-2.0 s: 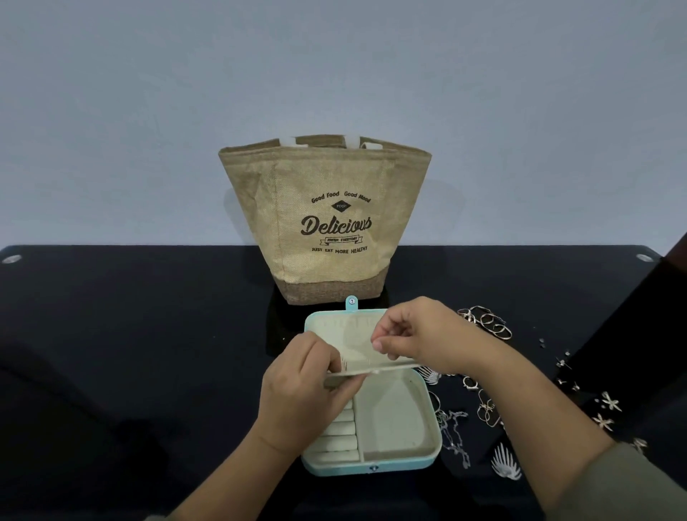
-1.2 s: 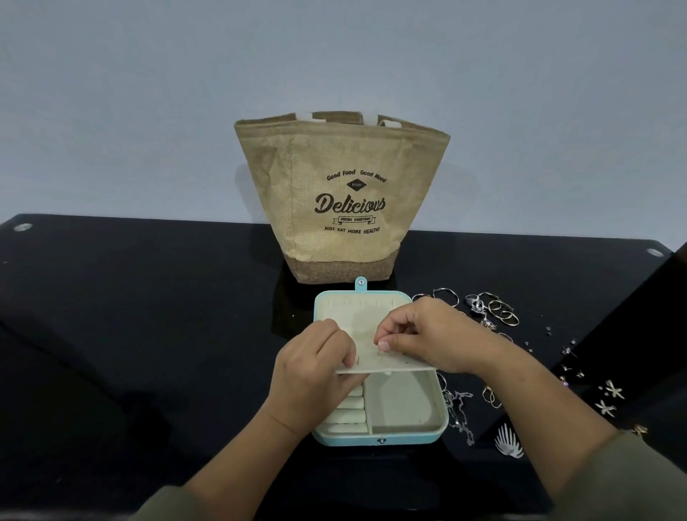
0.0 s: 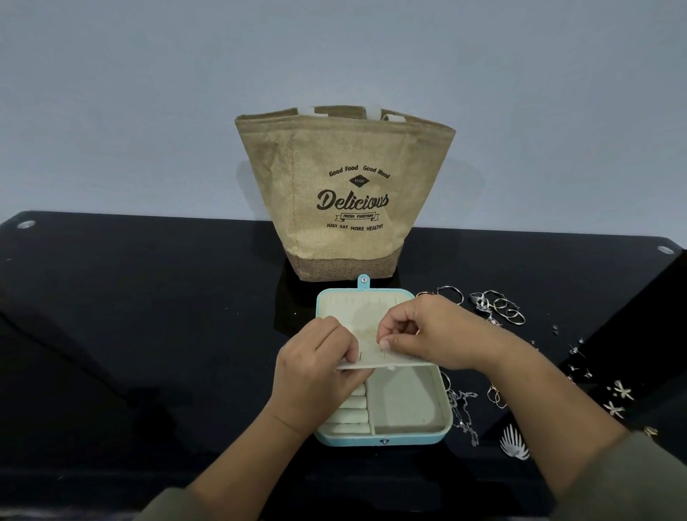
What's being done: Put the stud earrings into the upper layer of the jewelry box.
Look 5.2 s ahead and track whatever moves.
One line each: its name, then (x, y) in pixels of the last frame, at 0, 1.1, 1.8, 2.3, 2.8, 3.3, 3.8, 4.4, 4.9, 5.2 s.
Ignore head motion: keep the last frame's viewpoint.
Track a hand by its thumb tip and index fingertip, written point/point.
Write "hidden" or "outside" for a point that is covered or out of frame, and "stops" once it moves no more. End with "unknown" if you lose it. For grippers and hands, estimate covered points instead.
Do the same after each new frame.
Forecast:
right hand: (379, 341)/(378, 348) (379, 337)/(378, 345) (375, 341)/(376, 352) (382, 347)/(386, 350) (407, 339)/(425, 351) (411, 346)/(416, 355) (392, 330)/(396, 338) (374, 337)/(375, 348) (383, 345)/(382, 353) (381, 345)/(381, 351)

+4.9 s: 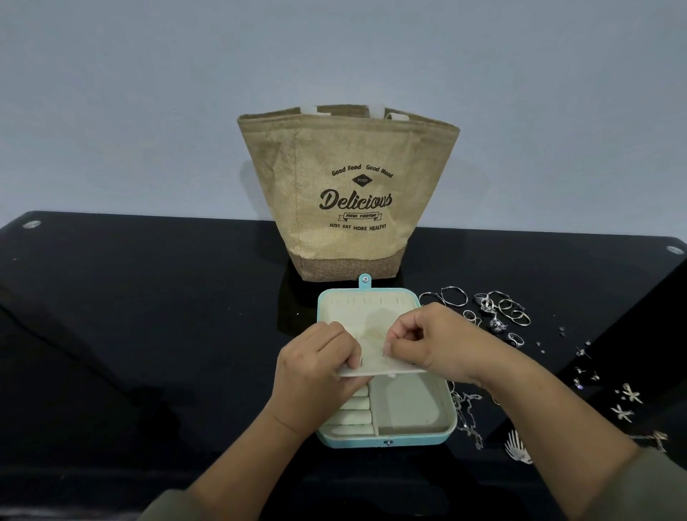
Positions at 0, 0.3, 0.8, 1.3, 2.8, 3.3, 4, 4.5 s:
cream perforated earring panel: (383, 364) (385, 363) (389, 361) (388, 357) (383, 323) (375, 308) (369, 315) (369, 315)
left hand: (378, 347)/(345, 361) (382, 348)/(347, 358) (378, 349)/(348, 358) (377, 346)/(348, 351) (374, 329)/(363, 300) (332, 284)/(350, 264) (500, 321)/(509, 306) (577, 358)/(604, 349)
right hand: (386, 346)/(385, 354) (384, 346)/(384, 352) (384, 347)/(383, 351) (379, 345)/(379, 347) (393, 325)/(395, 321) (396, 279)/(389, 263) (492, 324)/(485, 321) (627, 372)/(609, 364)

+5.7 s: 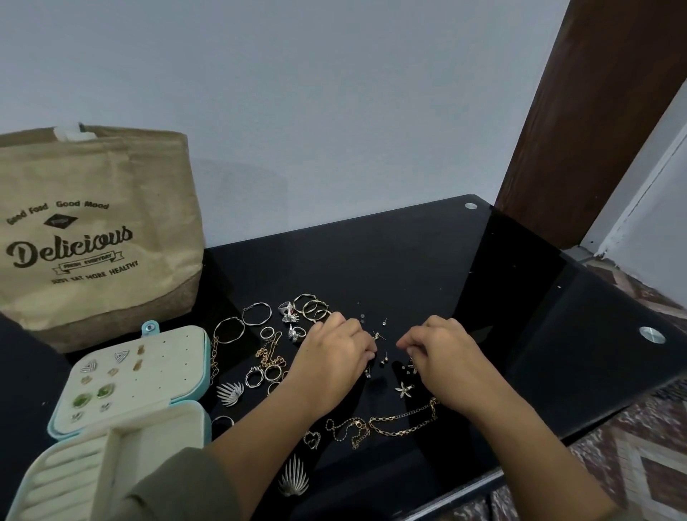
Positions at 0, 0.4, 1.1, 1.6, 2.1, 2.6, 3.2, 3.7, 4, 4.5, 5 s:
cream perforated earring panel: (131, 377) (131, 377) (131, 377) (131, 377) (131, 377) (145, 379) (143, 373) (143, 372) (136, 369) (109, 403) (110, 432)
left hand: (372, 357)/(373, 354) (335, 329)/(338, 332) (324, 332)/(330, 335) (190, 363)/(192, 374) (94, 386)/(93, 397) (117, 370)/(125, 372) (136, 379)/(118, 360) (127, 366)/(84, 314) (126, 371)/(88, 325) (94, 411)/(6, 421) (91, 437)/outside
right hand: (408, 338)/(392, 334) (382, 339)/(370, 334) (351, 336)/(350, 336) (203, 359)/(209, 358) (120, 368)/(117, 378) (139, 334)/(138, 343) (144, 323)/(133, 334) (141, 322)/(134, 332) (126, 316)/(125, 325) (99, 333)/(93, 347) (108, 406)/(97, 408)

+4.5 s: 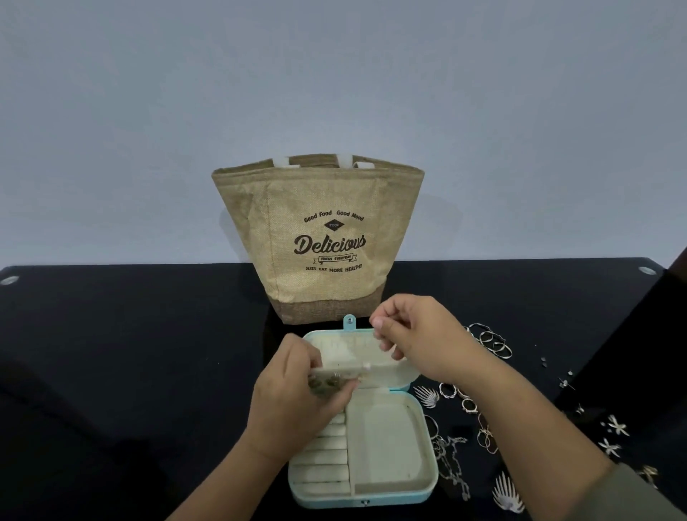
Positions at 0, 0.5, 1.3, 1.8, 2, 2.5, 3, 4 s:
cream perforated earring panel: (360, 375) (366, 398) (365, 396) (362, 399) stops
left hand: (354, 378)/(317, 367) (360, 398)/(313, 400) (350, 391)/(310, 398) (359, 395)/(306, 400) (359, 393)/(307, 400) (357, 394)/(307, 399) (356, 399)/(306, 403) (346, 388)/(302, 401)
right hand: (374, 318)/(372, 328) (367, 378)/(360, 376) (358, 365)/(357, 376) (348, 375)/(349, 385) (349, 377)/(350, 385) (350, 371)/(351, 377) (363, 376)/(351, 384) (358, 378)/(355, 396)

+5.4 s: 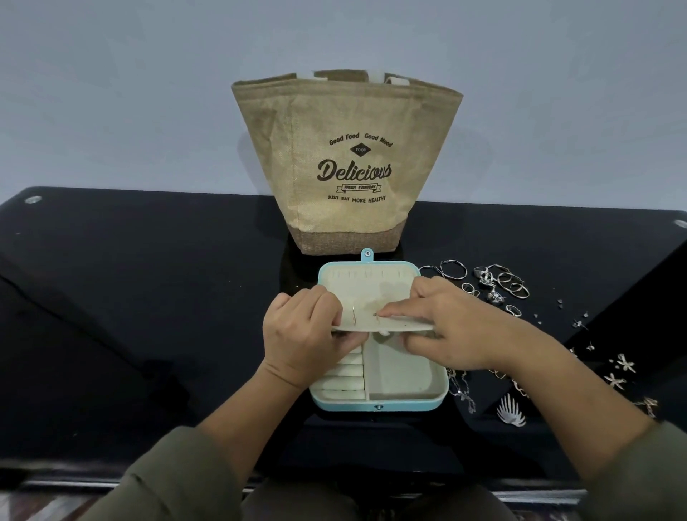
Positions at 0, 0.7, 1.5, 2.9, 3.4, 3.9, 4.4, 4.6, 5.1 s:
cream perforated earring panel: (381, 323) (372, 280) (375, 286) stops
left hand: (372, 314)/(324, 321) (336, 267)/(332, 238) (504, 324)/(509, 311) (590, 330)/(576, 331) (547, 307)/(551, 307) (564, 322)/(561, 321) (564, 331)/(565, 327) (563, 328)/(563, 324) (558, 322)/(561, 320)
right hand: (392, 335)/(372, 307) (402, 256)/(396, 237) (523, 329)/(516, 325) (635, 346)/(618, 338) (601, 339)/(585, 330) (579, 333)/(575, 326) (590, 322)/(584, 314) (577, 314)/(570, 307) (550, 305)/(544, 307)

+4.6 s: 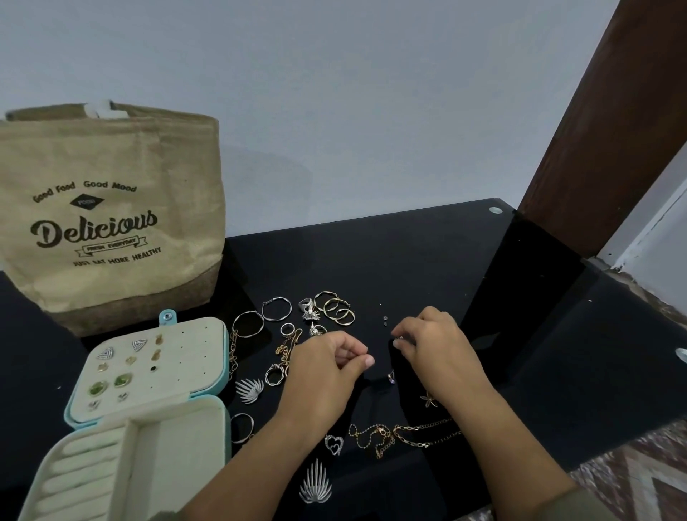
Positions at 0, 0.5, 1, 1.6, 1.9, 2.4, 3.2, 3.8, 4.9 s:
cream perforated earring panel: (149, 367) (149, 367) (149, 367) (158, 368) (148, 363) (139, 363) (141, 362) (131, 364) (139, 420)
left hand: (373, 355)/(370, 352) (361, 354)/(359, 352) (168, 370)/(166, 365) (126, 379)/(128, 376) (146, 391)/(155, 385) (145, 384)/(122, 366) (127, 406)/(73, 347) (142, 388)/(62, 347) (105, 413)/(33, 442)
right hand: (394, 332)/(391, 324) (361, 331)/(360, 334) (202, 346)/(197, 354) (161, 328)/(158, 334) (151, 315)/(148, 323) (151, 313)/(141, 323) (157, 311)/(143, 324) (134, 308)/(129, 323) (125, 390)/(125, 400)

